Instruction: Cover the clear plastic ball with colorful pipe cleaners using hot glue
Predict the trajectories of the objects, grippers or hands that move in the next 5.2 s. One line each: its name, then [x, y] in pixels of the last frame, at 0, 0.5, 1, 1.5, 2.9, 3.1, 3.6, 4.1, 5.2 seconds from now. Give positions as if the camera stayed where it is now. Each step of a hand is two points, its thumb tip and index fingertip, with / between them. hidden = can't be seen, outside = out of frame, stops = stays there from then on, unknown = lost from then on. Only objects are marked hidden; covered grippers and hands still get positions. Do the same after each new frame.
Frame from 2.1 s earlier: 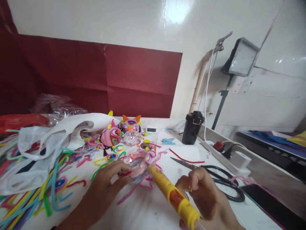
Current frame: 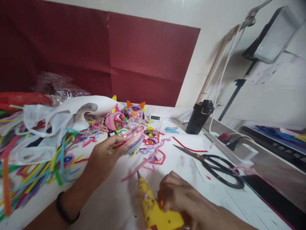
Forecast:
yellow hot glue gun: [157, 210] [146, 196] stops
plastic ball striped with pipe cleaners: [132, 139] [131, 140] [127, 143] [131, 148] [133, 151] [133, 151] [133, 155] [130, 154] [131, 152]
light pink pipe cleaner: [147, 159] [147, 159] [137, 171] [146, 141] [138, 147] [138, 148] [138, 151] [136, 150] [143, 141]
left hand: [128, 145]/[127, 144] [127, 143]/[126, 143] [125, 144]/[126, 145] [131, 148]/[132, 150] [134, 152]/[136, 151] [133, 152]/[135, 153] [131, 152]/[132, 154] [130, 150]/[129, 158] [123, 147]/[123, 153]
right hand: outside/[167, 220] [162, 196]/[152, 200] [142, 167]/[138, 173] [147, 140]/[144, 144] [143, 148]/[144, 151] [141, 149]/[144, 150] [139, 150]/[142, 151] [138, 153]/[141, 154] [141, 144]/[147, 143]

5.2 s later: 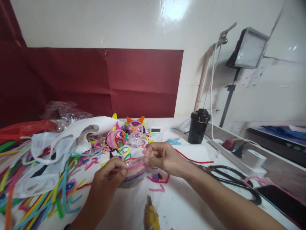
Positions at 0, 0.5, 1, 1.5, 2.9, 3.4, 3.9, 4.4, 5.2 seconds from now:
light pink pipe cleaner: [143, 160] [145, 157] [144, 159] [144, 161] [147, 164] [148, 164] [148, 164] [148, 164] [143, 160]
left hand: [124, 168]/[125, 174] [126, 167]/[124, 174] [125, 168]/[123, 174] [125, 169]/[124, 174] [127, 172]/[126, 177] [129, 173]/[128, 178] [128, 172]/[128, 178] [129, 173]/[128, 179] [125, 168]/[124, 173]
right hand: [141, 164]/[147, 162] [147, 158]/[149, 157] [142, 164]/[149, 161] [144, 164]/[141, 154] [148, 168]/[145, 167] [151, 169]/[148, 167] [152, 169]/[147, 168] [150, 169]/[146, 168] [148, 160]/[141, 165]

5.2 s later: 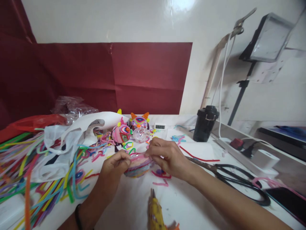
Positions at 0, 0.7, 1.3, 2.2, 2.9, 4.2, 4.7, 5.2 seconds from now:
plastic ball striped with pipe cleaners: [139, 165] [138, 165] [137, 165] [137, 167] [136, 167] [141, 164] [146, 169] [159, 174]
light pink pipe cleaner: [147, 155] [182, 138] [182, 142] [185, 144] [185, 146] [153, 151] [152, 154] [161, 157]
left hand: [130, 161]/[128, 165] [131, 161]/[128, 164] [131, 159]/[128, 163] [132, 162]/[130, 166] [132, 161]/[129, 167] [131, 160]/[130, 160] [134, 161]/[133, 159] [146, 167]/[145, 166]
right hand: [152, 154]/[145, 158] [152, 155]/[146, 158] [153, 156]/[145, 159] [144, 161]/[140, 158] [145, 161]/[140, 158] [152, 154]/[151, 148] [157, 157]/[155, 153] [167, 160]/[163, 152]

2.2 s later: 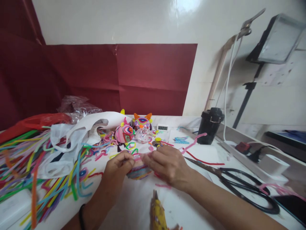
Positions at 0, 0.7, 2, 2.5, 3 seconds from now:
plastic ball striped with pipe cleaners: [140, 167] [139, 168] [145, 165] [149, 169] [162, 175]
light pink pipe cleaner: [189, 146] [190, 148] [156, 151] [155, 155] [165, 158]
left hand: [135, 162]/[133, 166] [136, 161]/[132, 167] [135, 160]/[133, 160] [137, 161]/[137, 159] [149, 167]/[148, 166]
right hand: [148, 162]/[144, 159] [149, 162]/[144, 158] [155, 155]/[154, 148] [161, 158]/[158, 153] [171, 161]/[167, 153]

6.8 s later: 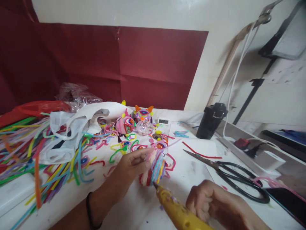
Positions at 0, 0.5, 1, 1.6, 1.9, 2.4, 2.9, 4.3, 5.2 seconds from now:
yellow hot glue gun: [181, 214] [178, 215] [206, 174] [209, 184] [205, 188] [198, 193] [198, 193] [197, 190] [195, 193]
plastic ball striped with pipe cleaners: [153, 168] [153, 167] [159, 166] [157, 161] [156, 159] stops
light pink pipe cleaner: [167, 146] [169, 146] [173, 144] [173, 146] [172, 146] [173, 150] [173, 150] [176, 150] [177, 152]
left hand: [153, 161]/[155, 150] [153, 162]/[153, 149] [155, 167]/[155, 152] [154, 168]/[156, 153] [154, 166]/[157, 153] [151, 168]/[156, 152] [151, 168]/[156, 149] [148, 168]/[153, 146] [150, 169]/[154, 147]
right hand: outside/[202, 222] outside/[204, 226] [228, 195]/[209, 170] [235, 207]/[214, 180] [221, 203]/[212, 182] [216, 214]/[215, 185] [217, 217]/[220, 185] [214, 211]/[223, 183] [218, 216]/[224, 185]

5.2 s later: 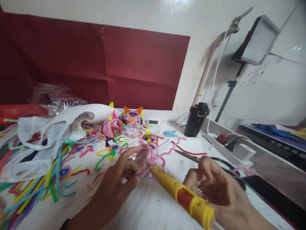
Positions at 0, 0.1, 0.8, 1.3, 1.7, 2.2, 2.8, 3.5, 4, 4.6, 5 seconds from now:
yellow hot glue gun: [182, 194] [183, 190] [184, 186] [183, 193] [182, 203] [158, 214] [157, 221] stops
plastic ball striped with pipe cleaners: [142, 161] [142, 161] [142, 162] [141, 161] [142, 161] [138, 156] [144, 165] [144, 165] [147, 171] [149, 174] [147, 174]
light pink pipe cleaner: [164, 153] [165, 153] [165, 154] [166, 155] [166, 154] [158, 140] [152, 151] [152, 151] [152, 157] [152, 164] [151, 165]
left hand: [138, 175]/[142, 150] [137, 174]/[140, 151] [137, 175]/[141, 150] [137, 174]/[138, 149] [139, 172]/[138, 149] [133, 161]/[125, 136] [138, 170]/[132, 141] [138, 169]/[133, 144] [140, 175]/[141, 155] [140, 179]/[143, 165] [139, 184]/[143, 167]
right hand: [201, 216]/[207, 183] [201, 211]/[207, 180] [200, 204]/[210, 179] [203, 215]/[206, 182] [202, 219]/[206, 188] outside/[176, 223] [151, 156]/[151, 155] [146, 155]/[152, 154] [151, 162]/[147, 160] [153, 165]/[151, 163] [153, 166]/[151, 164]

